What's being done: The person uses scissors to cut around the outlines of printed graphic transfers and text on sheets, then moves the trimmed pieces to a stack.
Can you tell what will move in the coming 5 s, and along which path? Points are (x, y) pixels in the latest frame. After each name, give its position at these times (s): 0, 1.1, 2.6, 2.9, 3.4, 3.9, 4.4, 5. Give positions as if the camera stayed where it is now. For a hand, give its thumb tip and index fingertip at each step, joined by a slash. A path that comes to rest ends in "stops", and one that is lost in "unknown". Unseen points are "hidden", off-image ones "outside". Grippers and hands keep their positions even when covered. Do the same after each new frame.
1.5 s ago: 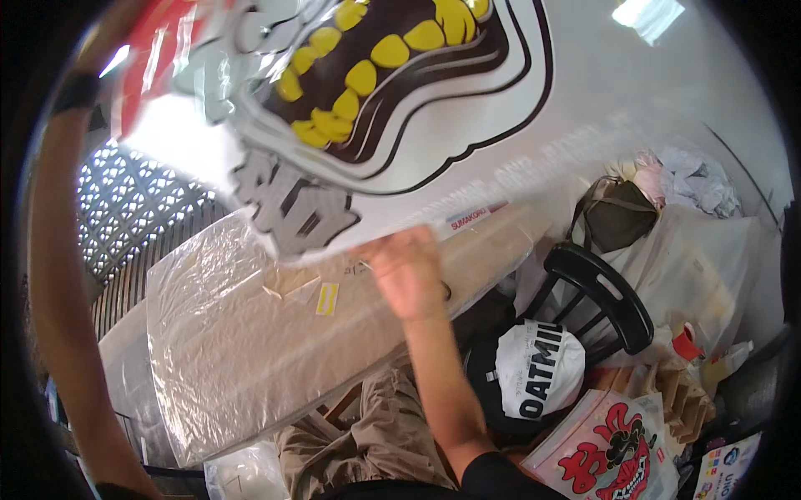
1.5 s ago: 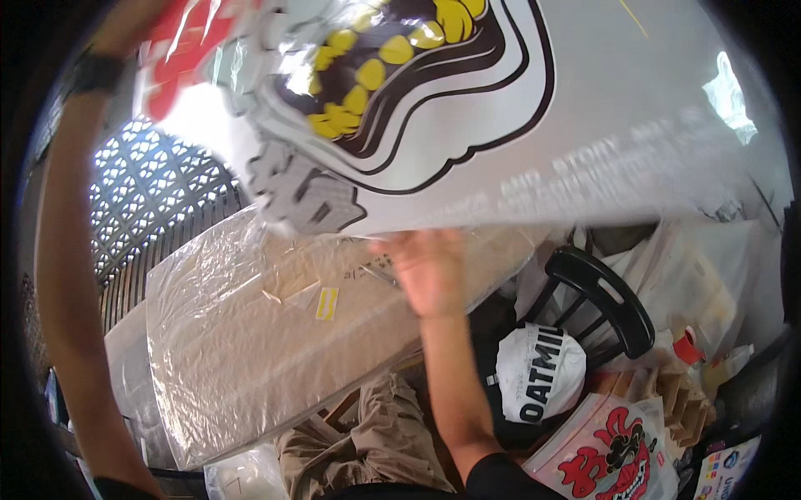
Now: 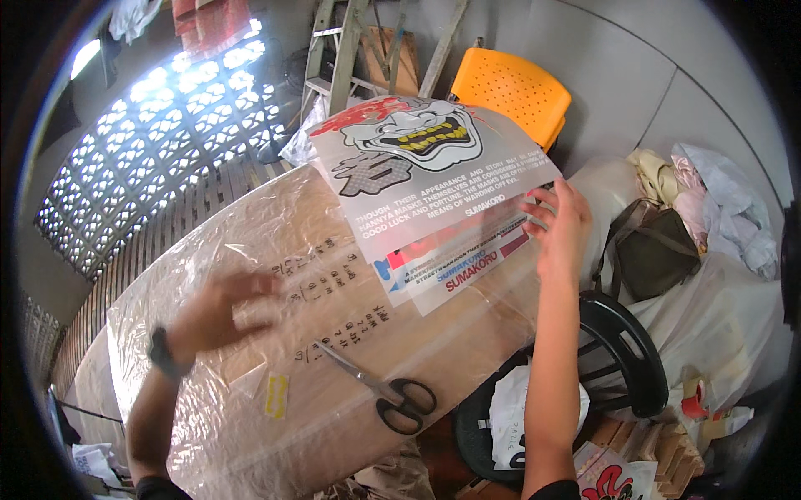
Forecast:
transfer sheet with white mask and yellow teeth: (423, 160) (412, 156) (412, 158) (407, 158) (417, 160) (430, 166) stops
transfer sheet with red demon mask: (613, 481) (613, 481) (613, 481) (613, 481) (613, 481) (613, 481) (613, 481) outside
left hand: (272, 323)/(280, 285) (309, 376)/(306, 331) (305, 376)/(305, 344) (303, 377)/(303, 346) (306, 370)/(307, 340) (291, 360)/(296, 336) (262, 315)/(270, 295) outside/(405, 492)
right hand: (551, 181)/(553, 181) (452, 111)/(457, 112) (409, 133)/(446, 114) (406, 141)/(440, 119) (407, 137)/(444, 114) (510, 148)/(522, 131) (580, 485)/(583, 484) outside

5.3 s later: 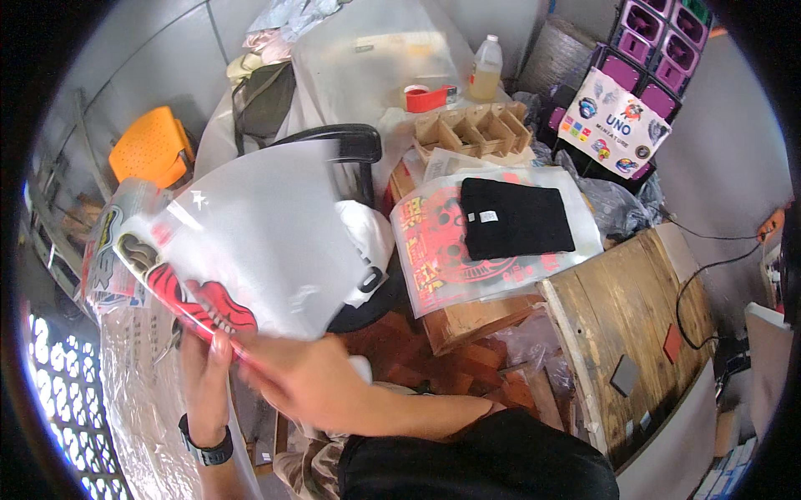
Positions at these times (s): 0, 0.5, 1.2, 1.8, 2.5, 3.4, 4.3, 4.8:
transfer sheet with red demon mask: (244, 256) (233, 404) (230, 466) (214, 463) (202, 457) outside outside outside
folded black shirt: (516, 219) (545, 212) (500, 143) (56, 160) (102, 229) stops
black-handled scissors: (176, 341) (176, 341) (176, 341) (176, 341) (176, 341) (186, 339) (272, 358) (288, 473)
left hand: (215, 336)/(203, 297) (150, 451)/(144, 437) outside/(166, 493) outside/(173, 485) (193, 499)/(174, 482) outside unknown
right hand: (257, 368)/(259, 341) (572, 217)/(586, 215) (530, 104)/(522, 95) (87, 94)/(93, 88) (124, 186)/(133, 172) (208, 319)/(191, 310) (297, 362)/(273, 351) (319, 462)/(311, 458)

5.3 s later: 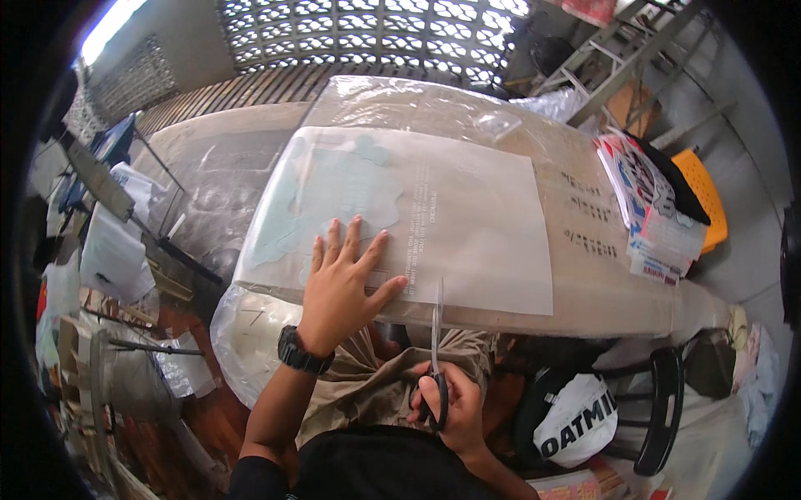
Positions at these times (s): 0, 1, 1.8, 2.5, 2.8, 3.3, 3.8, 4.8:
transfer sheet with red demon mask: (400, 219) (401, 221) (397, 223) (394, 217) (399, 217) (398, 214) (392, 212) (349, 209)
black-handled scissors: (436, 369) (424, 363) (416, 341) (421, 307) (426, 291) (428, 265) (428, 237) (529, 248)
left hand: (402, 280)/(381, 231) (416, 296)/(391, 239) (422, 305)/(390, 239) (420, 304)/(389, 241) (419, 302)/(389, 241) (419, 303)/(389, 241) (421, 304)/(390, 243) (363, 301)/(350, 254)
right hand: (422, 379)/(417, 371) (408, 382)/(412, 370) (415, 367)/(438, 331) (419, 323)/(437, 297) (420, 308)/(436, 284) (423, 276)/(436, 257) (426, 247)/(442, 231) (542, 281)/(547, 253)

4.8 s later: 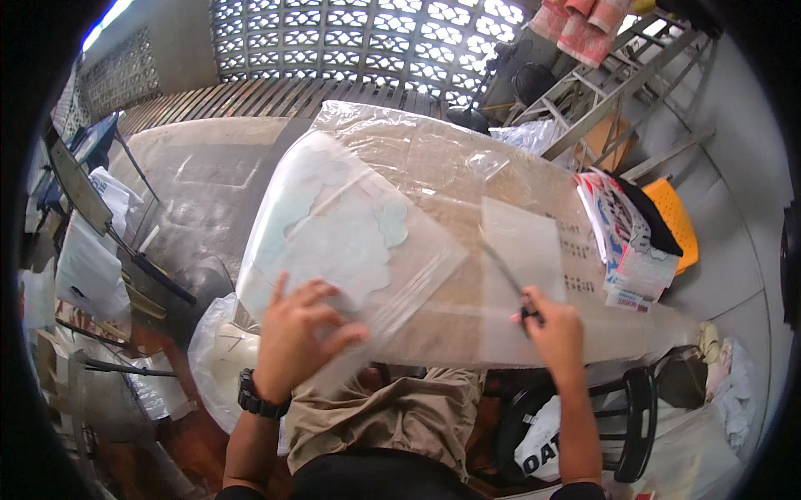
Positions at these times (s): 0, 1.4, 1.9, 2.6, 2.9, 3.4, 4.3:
transfer sheet with red demon mask: (344, 250) (337, 240) (337, 241) (335, 239) (336, 239) (335, 235) (328, 232)
black-handled scissors: (522, 296) (415, 407) (416, 406) (422, 357) (425, 338) (427, 302) (426, 221)
left hand: (360, 343)/(344, 295) (396, 329)/(381, 286) (404, 341)/(381, 284) stops
right hand: (524, 318)/(529, 292) (402, 417)/(399, 406) (403, 412)/(418, 379) (411, 356)/(422, 332) (413, 336)/(422, 316) (415, 302)/(424, 283) (414, 215)/(426, 205)

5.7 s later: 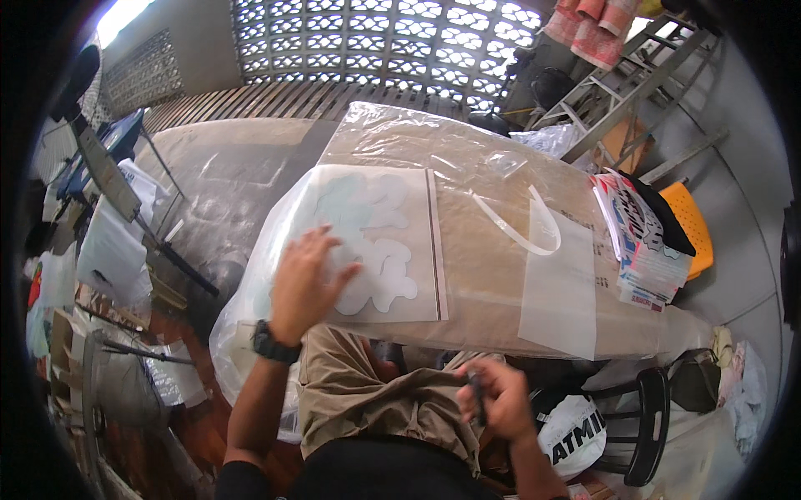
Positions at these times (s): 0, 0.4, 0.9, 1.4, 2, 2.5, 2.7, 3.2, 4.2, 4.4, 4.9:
transfer sheet with red demon mask: (344, 244) (352, 242) (351, 241) (350, 242) (350, 242) (353, 242) (353, 242) (346, 238) (333, 256) (330, 253) (330, 226)
black-handled scissors: (476, 387) (424, 386) (421, 382) (425, 380) (424, 343) (421, 303) (420, 286) (421, 257) (492, 173) (450, 186) (443, 387)
straight film strip with dark line: hidden hidden hidden hidden hidden hidden hidden hidden (453, 191) (467, 230) (467, 230)
left hand: (359, 277)/(342, 249) (394, 304)/(372, 260) (402, 313)/(376, 263) unknown
right hand: (460, 385)/(461, 373) (418, 395)/(407, 389) (406, 390)/(406, 377) (410, 389)/(426, 355) (410, 348)/(425, 323) (408, 301)/(419, 286) (406, 282)/(418, 271) (406, 247)/(417, 242) (470, 159)/(485, 149) (438, 206)/(460, 183) (428, 399)/(424, 383)

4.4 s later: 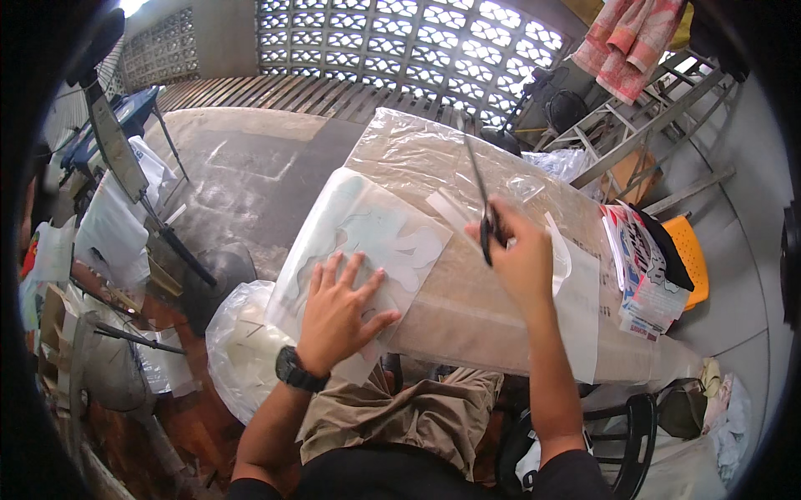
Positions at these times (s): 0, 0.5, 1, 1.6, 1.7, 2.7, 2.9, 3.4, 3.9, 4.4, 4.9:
transfer sheet with red demon mask: (357, 262) (360, 235) (349, 256) (347, 253) (347, 252) (346, 252) (348, 250) (347, 250) (347, 248) (349, 244) (349, 241)
black-handled scissors: (486, 210) (458, 405) (415, 423) (415, 396) (415, 395) (416, 350) (417, 336) (419, 291) (420, 272) (416, 236) (430, 173)
left hand: (395, 315)/(380, 278) (381, 295)/(385, 252) (385, 324)/(379, 290) (393, 320)/(380, 281) (393, 320)/(380, 281) (402, 332)/(379, 281) (403, 331)/(381, 281) (400, 333)/(383, 283) (405, 337)/(384, 284) stops
right hand: (473, 229)/(495, 207) (445, 416)/(438, 399) (405, 442)/(397, 433) (404, 405)/(397, 397) (402, 405)/(398, 398) (400, 353)/(413, 325) (400, 334)/(414, 312) (401, 291)/(417, 275) (402, 267)/(417, 255) (398, 227)/(416, 223) (418, 151)/(426, 154)

